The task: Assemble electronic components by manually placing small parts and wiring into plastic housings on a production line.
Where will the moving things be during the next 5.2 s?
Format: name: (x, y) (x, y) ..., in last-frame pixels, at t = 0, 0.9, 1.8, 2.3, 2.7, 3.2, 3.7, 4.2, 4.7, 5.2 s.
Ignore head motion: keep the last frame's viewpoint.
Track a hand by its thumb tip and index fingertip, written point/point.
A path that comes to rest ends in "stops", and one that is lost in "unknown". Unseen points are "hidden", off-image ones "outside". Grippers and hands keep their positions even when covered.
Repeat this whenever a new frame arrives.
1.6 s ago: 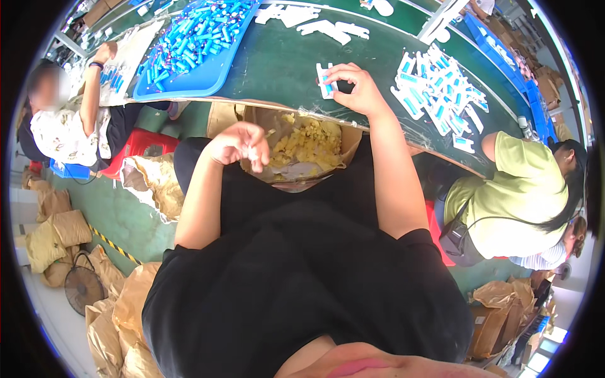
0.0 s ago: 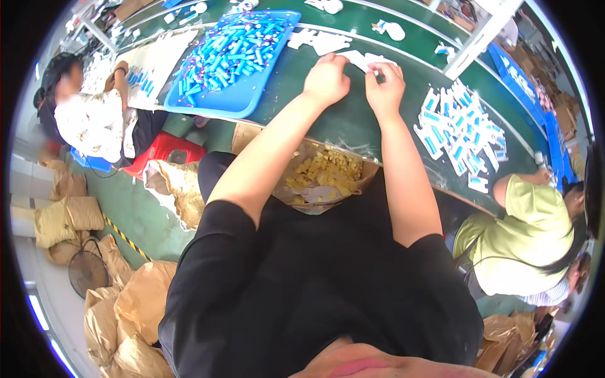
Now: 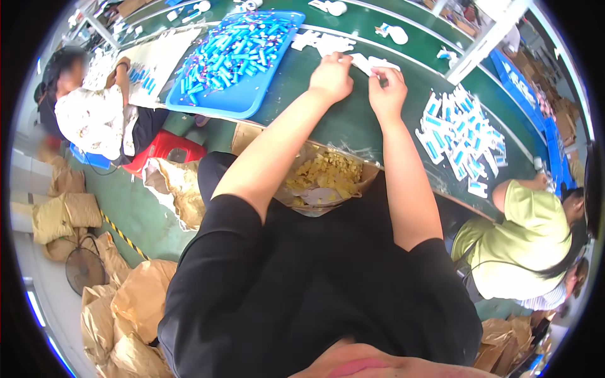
white plastic housing: (344, 58) hidden (358, 85) (358, 89) (361, 84) (358, 90) (351, 90) (344, 92) (344, 86) (343, 87)
blue wired battery: hidden (285, 60) (371, 72) (370, 71) (366, 62) (359, 76) (360, 77) (356, 81) (351, 86) (345, 92)
left hand: (349, 82)/(355, 66) (366, 83)/(363, 81) (348, 87)/(349, 86) (347, 84)/(349, 83) (351, 81)/(353, 75) (349, 76)/(347, 72) (345, 78)/(343, 75) (347, 76)/(345, 73) (306, 45)/(310, 49) (318, 47)/(321, 48)
right hand: (375, 73)/(376, 70) (287, 61)/(280, 51) (362, 75)/(364, 71) (373, 78)/(367, 73) (372, 64)/(371, 58) (359, 84)/(359, 75) (376, 86)/(360, 71) (358, 87)/(354, 74) (356, 94)/(349, 84) (346, 105)/(340, 92)

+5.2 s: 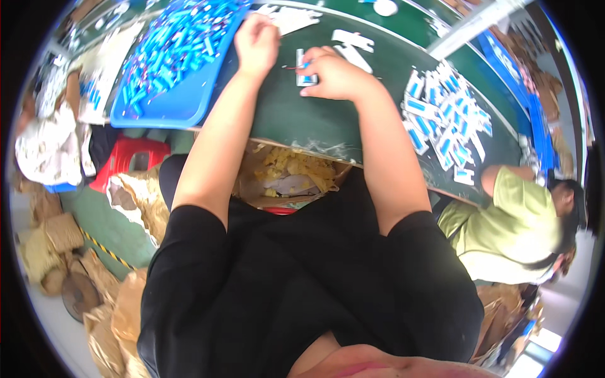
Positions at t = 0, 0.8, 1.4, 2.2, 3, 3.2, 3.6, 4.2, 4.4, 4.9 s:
white plastic housing: (354, 59) (354, 59) (311, 71) (299, 92) (299, 85) (300, 85) (301, 79) (298, 78) (294, 81) (292, 78)
blue wired battery: hidden hidden hidden (280, 51) (317, 63) (317, 60) (322, 57) (314, 55) (306, 62) (299, 75)
left hand: (272, 24)/(276, 25) (256, 171)/(264, 160) (275, 154)/(281, 149) (275, 18)/(283, 8) (286, 90)/(288, 88) (285, 89)/(287, 87) (288, 83)/(293, 78) (292, 75)/(297, 70) (291, 64)/(291, 63) (246, 40)/(248, 43)
right hand: (310, 89)/(302, 75) (390, 35)/(401, 35) (318, 63)/(319, 50) (296, 36)/(274, 42) (320, 64)/(321, 53) (313, 70)/(315, 55) (317, 66)/(317, 55) (315, 57)/(315, 48) (309, 67)/(306, 56) (302, 84)/(297, 72)

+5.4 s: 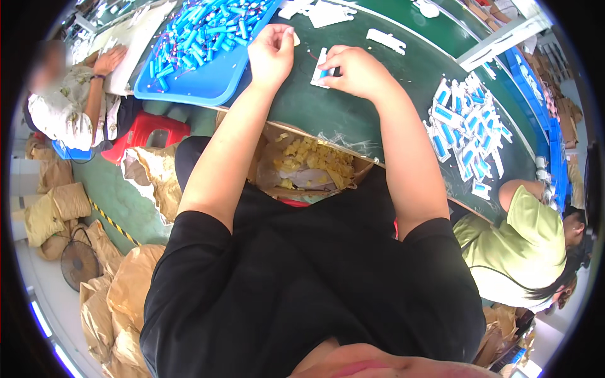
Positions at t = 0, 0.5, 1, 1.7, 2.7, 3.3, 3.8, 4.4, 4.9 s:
white plastic housing: (322, 69) (445, 26) hidden hidden hidden hidden hidden hidden hidden
bunch of assembled white housings: hidden hidden hidden hidden (161, 11) (161, 11) (207, 17) (231, 49) (293, 53)
yellow tape backing: (296, 40) (294, 104) (294, 156) (367, 192) stops
left hand: (292, 31)/(290, 31) (298, 125)/(299, 126) (291, 152)/(290, 151) (314, 175)/(314, 181) (349, 27)/(353, 31) (262, 65)/(254, 54) (200, 44)/(243, 23) (242, 56)/(256, 32) (279, 63)/(301, 52)
right hand: (324, 84)/(322, 70) (455, 38)/(444, 31) (496, 105)/(491, 78) (407, 22)/(401, 23) (373, 47)/(381, 27) outside (221, 5)/outside (252, 46)/(267, 18) (305, 60)/(323, 36)

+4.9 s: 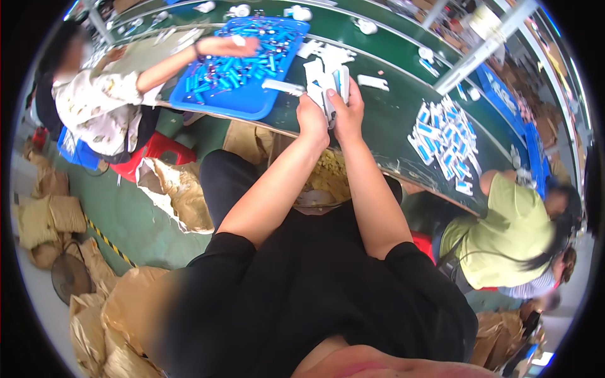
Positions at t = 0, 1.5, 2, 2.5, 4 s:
bunch of assembled white housings: (327, 83) (471, 163) hidden hidden hidden
white plastic housing: (284, 88) (284, 88) (322, 107) (455, 135) hidden
left hand: (307, 92)/(323, 85) (375, 101)/(387, 89) (324, 108)/(325, 99) (380, 93)/(387, 74) (374, 107)/(375, 105)
right hand: (330, 90)/(341, 74) (463, 164)/(474, 162) (400, 158)/(409, 140) (448, 146)/(461, 140) (370, 36)/(365, 37)

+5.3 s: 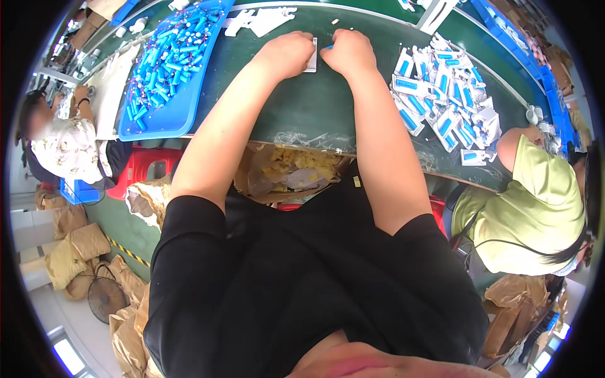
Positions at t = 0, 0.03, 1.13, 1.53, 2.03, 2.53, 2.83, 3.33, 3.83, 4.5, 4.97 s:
white plastic housing: (311, 57) (310, 56) (304, 57) (308, 57) (303, 51) (313, 60) (315, 61) (316, 60) (430, 29) hidden hidden
blue wired battery: (329, 47) (329, 46) (323, 38) (326, 37) (316, 45) (325, 34) (322, 55) (325, 62) hidden hidden hidden
white plastic housing: hidden hidden hidden hidden hidden hidden hidden hidden hidden (258, 20) (289, 35)
yellow tape backing: hidden hidden hidden hidden hidden (307, 37) (290, 23) (279, 136) hidden hidden hidden
left hand: (298, 57)/(302, 53) (298, 57)/(302, 52) (298, 58)/(303, 54) (300, 62)/(304, 56) (301, 43)/(300, 40) (301, 34)/(301, 31) (284, 24)/(282, 22) (256, 122)/(262, 123) (253, 168)/(253, 157) (273, 38)/(273, 26) (328, 50)/(326, 47)
right hand: (325, 53)/(334, 44) (326, 51)/(334, 42) (321, 41)/(327, 33) (324, 42)/(327, 32) (317, 52)/(318, 40) (325, 40)/(326, 28) (323, 64)/(320, 53) (314, 79)/(313, 66) (410, 26)/(435, 29) (350, 22)/(355, 19) (288, 42)/(287, 38)

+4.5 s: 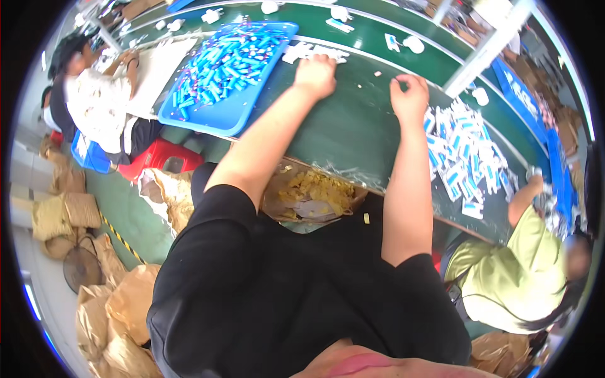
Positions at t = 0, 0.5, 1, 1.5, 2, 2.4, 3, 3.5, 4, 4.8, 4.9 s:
white plastic housing: (320, 56) (343, 78) (370, 106) (360, 104) (353, 102) (350, 97) (350, 97) (428, 67) hidden hidden hidden
blue wired battery: hidden hidden (262, 69) (388, 104) (371, 105) (376, 93) (351, 100) (427, 71) hidden hidden hidden
white plastic housing: hidden hidden hidden hidden hidden hidden hidden hidden (313, 53) (319, 68) (323, 69)
left hand: (328, 76)/(330, 65) (372, 100)/(370, 96) (355, 121)/(357, 120) (348, 99)/(355, 98) (346, 96)/(352, 93) (351, 80)/(352, 77) (341, 61)/(339, 58) (351, 117)/(355, 114) (275, 199)/(277, 196) (350, 87)/(340, 80) (354, 93)/(347, 87)
right hand: (395, 80)/(399, 78) (347, 85)/(347, 81) (256, 70)/(260, 69) (388, 84)/(384, 82) (373, 98)/(386, 87) (369, 98)/(378, 89) (349, 111)/(349, 99) (415, 69)/(431, 68) (472, 106)/(472, 104) (391, 82)/(390, 78) (381, 85)/(380, 82)

